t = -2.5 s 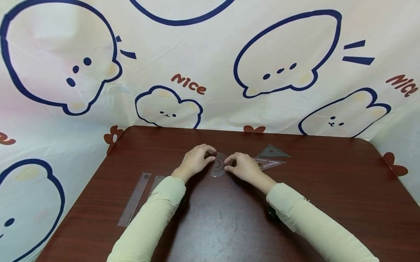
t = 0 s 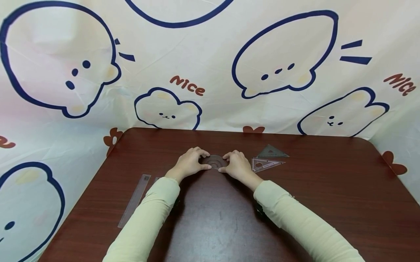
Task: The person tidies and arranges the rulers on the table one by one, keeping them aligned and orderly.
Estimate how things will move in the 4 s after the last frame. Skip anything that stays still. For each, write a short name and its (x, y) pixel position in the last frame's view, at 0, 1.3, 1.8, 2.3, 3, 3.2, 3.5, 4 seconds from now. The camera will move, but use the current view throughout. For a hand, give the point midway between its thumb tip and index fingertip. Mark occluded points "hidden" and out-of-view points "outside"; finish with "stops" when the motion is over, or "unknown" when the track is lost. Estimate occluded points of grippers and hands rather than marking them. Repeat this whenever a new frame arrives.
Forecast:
clear gray protractor: (215, 162) (214, 162) (214, 161) (215, 161) (214, 171) (213, 173) (210, 180) (201, 195)
left hand: (206, 162) (208, 163) (207, 162) (206, 162) (206, 171) (205, 174) (203, 180) (193, 194)
right hand: (216, 164) (216, 163) (215, 160) (215, 161) (216, 172) (216, 176) (213, 182) (204, 195)

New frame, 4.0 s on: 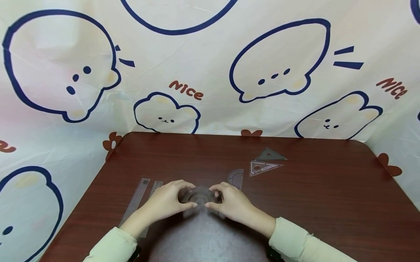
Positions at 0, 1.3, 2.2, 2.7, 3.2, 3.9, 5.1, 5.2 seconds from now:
clear gray protractor: (200, 197) (176, 216) (172, 224) (172, 226) (172, 226) (175, 229) stops
left hand: (192, 197) (169, 214) (163, 221) (163, 223) (164, 223) (179, 203) (204, 196) (206, 195)
right hand: (203, 198) (181, 219) (175, 225) (175, 226) (175, 225) (195, 205) (231, 188) (233, 186)

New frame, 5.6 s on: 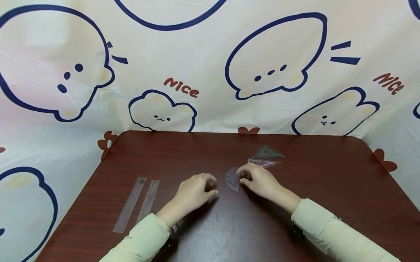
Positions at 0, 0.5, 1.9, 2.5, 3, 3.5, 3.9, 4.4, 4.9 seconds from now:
left hand: (213, 187) (218, 185) (226, 181) (226, 181) (226, 180) (226, 180) (226, 182) (226, 177) (219, 181)
right hand: (234, 178) (234, 171) (231, 172) (232, 170) (233, 170) (231, 169) (232, 168) (236, 169) (234, 182)

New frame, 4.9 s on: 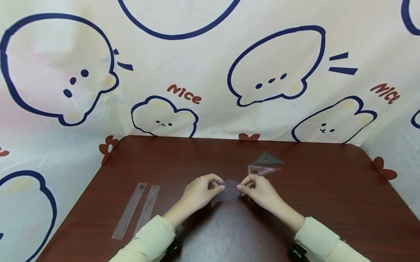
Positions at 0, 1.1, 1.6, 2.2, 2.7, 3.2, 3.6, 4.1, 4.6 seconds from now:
clear bluish protractor: (229, 191) (225, 214) (221, 225) (214, 234) (211, 236) stops
left hand: (220, 187) (212, 210) (208, 221) (200, 230) (199, 234) (199, 232) (198, 235) (199, 234) (200, 226)
right hand: (235, 187) (231, 213) (226, 225) (218, 232) (217, 232) (214, 235) (214, 236) (214, 236) (216, 227)

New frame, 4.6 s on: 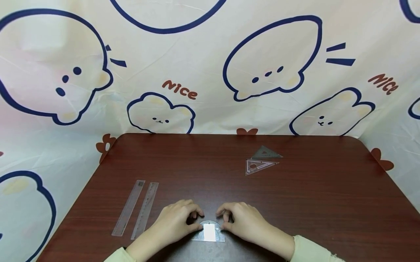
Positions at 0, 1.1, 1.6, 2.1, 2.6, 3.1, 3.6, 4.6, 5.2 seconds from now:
left hand: (199, 222) (217, 194) (228, 183) (240, 174) (244, 168) (245, 165) (245, 164) (247, 169) (247, 170)
right hand: (214, 222) (247, 194) (259, 184) (266, 175) (272, 170) (273, 164) (272, 162) stops

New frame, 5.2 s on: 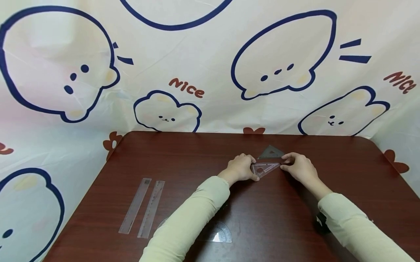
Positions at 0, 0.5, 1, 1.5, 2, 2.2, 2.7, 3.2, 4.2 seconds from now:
clear purple-tinted set square: (263, 170) (263, 169) (263, 169) (263, 169) (265, 170) (265, 169) (264, 166) (264, 160) (268, 168)
left hand: (254, 170) (254, 169) (254, 170) (255, 171) (253, 171) (254, 170) (252, 166) (252, 158) (256, 166)
right hand: (277, 162) (277, 162) (275, 163) (275, 163) (275, 166) (276, 166) (276, 165) (277, 162) (282, 171)

